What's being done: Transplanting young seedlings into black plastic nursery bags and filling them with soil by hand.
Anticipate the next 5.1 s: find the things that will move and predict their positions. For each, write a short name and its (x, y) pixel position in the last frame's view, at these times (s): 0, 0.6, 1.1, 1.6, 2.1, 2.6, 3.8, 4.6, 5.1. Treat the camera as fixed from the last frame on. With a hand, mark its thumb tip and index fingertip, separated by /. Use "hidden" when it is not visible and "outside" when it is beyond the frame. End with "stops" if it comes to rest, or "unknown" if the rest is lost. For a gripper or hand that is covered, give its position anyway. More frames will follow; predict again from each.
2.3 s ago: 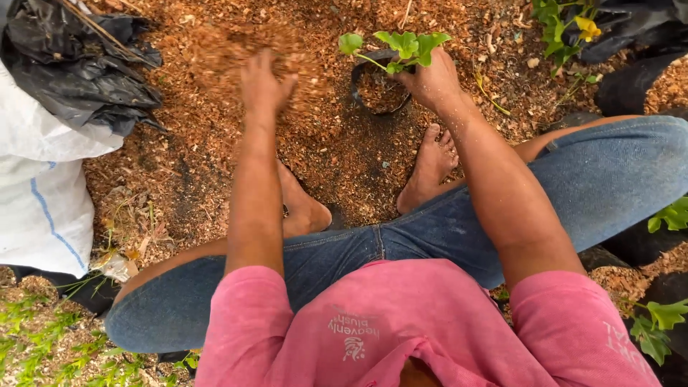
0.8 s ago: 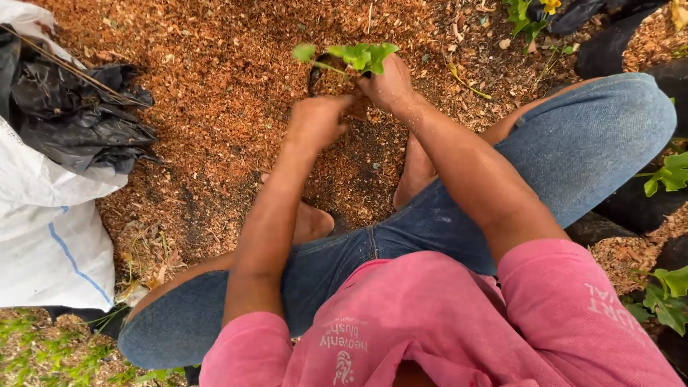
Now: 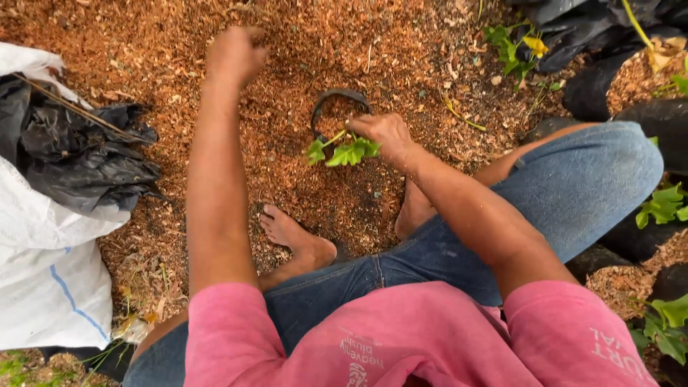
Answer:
black plastic nursery bag: (340, 116) (341, 113) (339, 109) (341, 117) (332, 110) (342, 108) (347, 117) (347, 110) (359, 103)
green leafy seedling: (344, 151) (342, 151) (336, 149) (333, 152) (346, 132) (342, 125) (347, 96) (362, 78) (375, 72)
left hand: (263, 52)/(261, 34) (303, 20)/(301, 22) (292, 93)/(287, 55) (350, 115)/(346, 78) (306, 104)/(313, 81) (343, 114)/(337, 110) (344, 120)/(314, 88) (317, 155)/(315, 126) (340, 122)/(345, 93)
right hand: (361, 131)/(347, 125) (365, 127)/(344, 121) (364, 123)/(344, 119) (358, 127)/(357, 125) (355, 116)/(354, 113) (356, 106)/(349, 97) (358, 115)/(349, 89) (371, 101)/(358, 69) (380, 102)/(361, 76)

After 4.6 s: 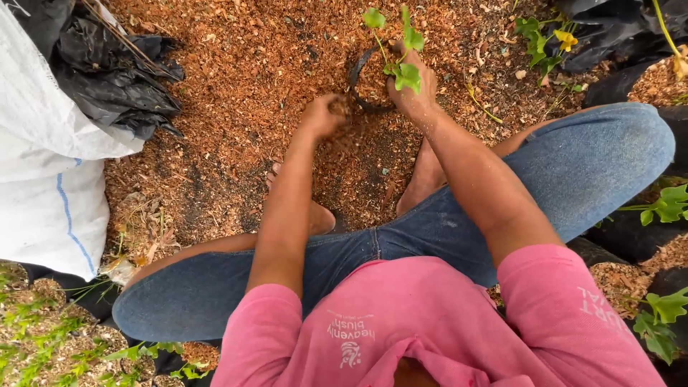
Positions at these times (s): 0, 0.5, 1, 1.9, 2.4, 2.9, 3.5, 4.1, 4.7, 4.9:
black plastic nursery bag: (376, 82) (390, 75) (381, 82) (383, 70) (395, 66) (393, 69) (392, 66) (402, 69) stops
green leafy seedling: (398, 52) (412, 46) (394, 61) (386, 26) (375, 20) (374, 28) (379, 39) (427, 54) (408, 43) (421, 44)
left hand: (339, 122)/(341, 94) (371, 88)/(380, 59) (375, 102)/(381, 90) (373, 97)/(363, 72) (366, 81)/(369, 86) (370, 100)/(389, 87) (387, 75)/(381, 57) (371, 75)/(391, 66) (355, 99)/(363, 82) (376, 100)/(375, 81)
right hand: (401, 78)/(396, 42) (410, 81)/(396, 52) (400, 78)/(399, 42) (394, 93)/(397, 104) (401, 82)/(402, 92) (409, 87)/(403, 100) (396, 83)/(405, 37) (406, 77)/(431, 44) (438, 62)/(423, 71) (433, 82)/(422, 85)

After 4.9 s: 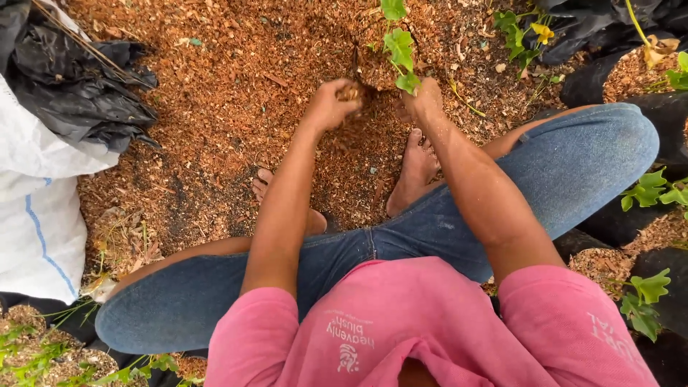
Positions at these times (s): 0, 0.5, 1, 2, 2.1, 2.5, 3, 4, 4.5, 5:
black plastic nursery bag: (382, 67) (385, 70) (384, 74) (392, 72) (396, 70) (402, 64) (398, 62) (408, 68) (408, 60) (416, 63)
green leafy seedling: (398, 45) (399, 47) (394, 49) (392, 52) (405, 61) (423, 73) (415, 49) (413, 41) (421, 18) (421, 28)
left hand: (357, 104)/(355, 85) (377, 75)/(375, 52) (366, 72)/(351, 45) (370, 65)/(378, 59) (382, 71)/(393, 60) (363, 70)/(378, 55) (337, 8)/outside (383, 78)/(392, 76) (394, 62)/(394, 26) (360, 113)/(361, 96)
right hand: (413, 83)/(402, 86) (402, 78)/(397, 86) (394, 93)/(412, 70) (397, 81)/(411, 31) (393, 71)/(409, 34) (402, 72)/(436, 53) (401, 72)/(435, 35) (418, 79)/(426, 36) (431, 55)/(426, 63) (414, 78)/(433, 20)

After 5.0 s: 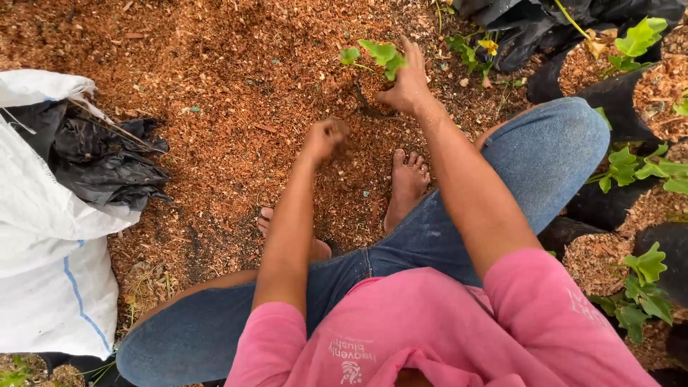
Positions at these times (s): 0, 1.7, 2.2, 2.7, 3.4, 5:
black plastic nursery bag: (378, 86) (586, 108) (504, 185) hidden hidden hidden
green leafy seedling: (376, 57) hidden (523, 185) hidden hidden hidden
left hand: (340, 139)/(340, 124) (236, 167)/(225, 139) (237, 181)/(229, 153) (338, 203)/(354, 189) (315, 125)/(317, 109) (268, 125)/(259, 116)
right hand: (379, 99)/(386, 49) outside/(658, 95) (512, 212)/(506, 208) (584, 154)/(569, 155) unknown

